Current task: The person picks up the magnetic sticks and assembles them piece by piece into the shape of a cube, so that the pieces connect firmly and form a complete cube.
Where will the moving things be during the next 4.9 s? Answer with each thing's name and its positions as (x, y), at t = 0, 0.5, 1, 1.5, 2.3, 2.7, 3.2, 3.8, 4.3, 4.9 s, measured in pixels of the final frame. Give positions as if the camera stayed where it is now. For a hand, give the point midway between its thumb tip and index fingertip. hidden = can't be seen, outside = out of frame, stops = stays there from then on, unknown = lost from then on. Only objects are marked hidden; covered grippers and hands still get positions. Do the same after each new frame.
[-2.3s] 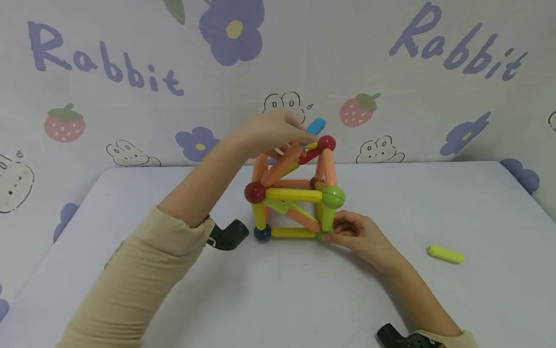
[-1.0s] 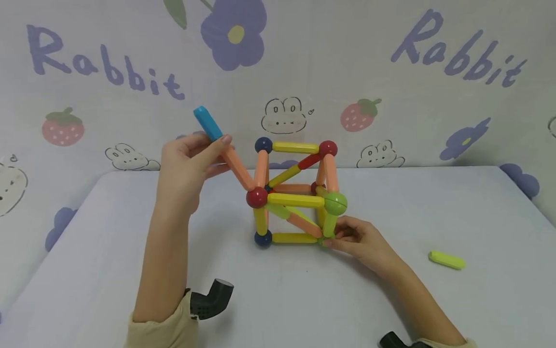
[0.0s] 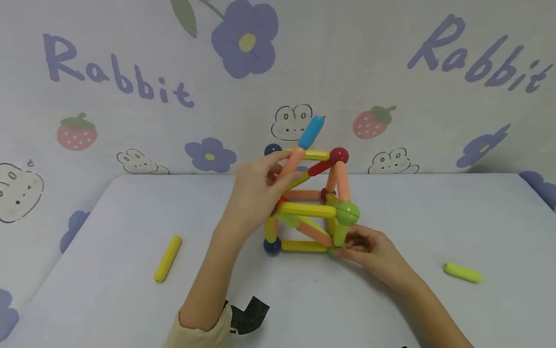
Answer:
joined orange and blue magnetic stick: (298, 155) (312, 175) (321, 167) (318, 165) (313, 169) (311, 171) (302, 181) (302, 181) (309, 186) (315, 189)
left hand: (302, 166) (309, 184) (325, 172) (321, 173) (317, 176) (315, 174) (270, 151) (273, 153) (268, 185) (252, 218)
right hand: (335, 237) (335, 237) (348, 170) (333, 152) (334, 153) (340, 155) (345, 196) (331, 237) (346, 213) (354, 203)

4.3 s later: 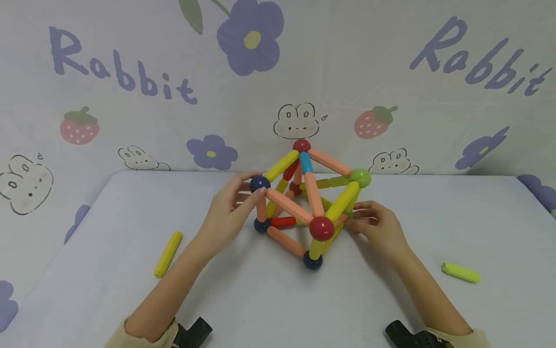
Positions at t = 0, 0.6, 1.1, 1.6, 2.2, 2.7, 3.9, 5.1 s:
long yellow magnetic stick: (169, 254) (169, 254) (169, 254) (171, 254) (228, 267) (278, 282) (283, 274) (297, 255)
short lime green magnetic stick: (461, 273) (461, 273) (461, 273) (459, 272) (396, 276) (341, 287) (331, 280) (337, 269)
left hand: (270, 183) (255, 216) (188, 227) (191, 238) (245, 255) (292, 268) (295, 262) (272, 245)
right hand: (346, 211) (355, 202) (416, 234) (430, 249) (376, 250) (327, 262) (337, 254) (335, 252)

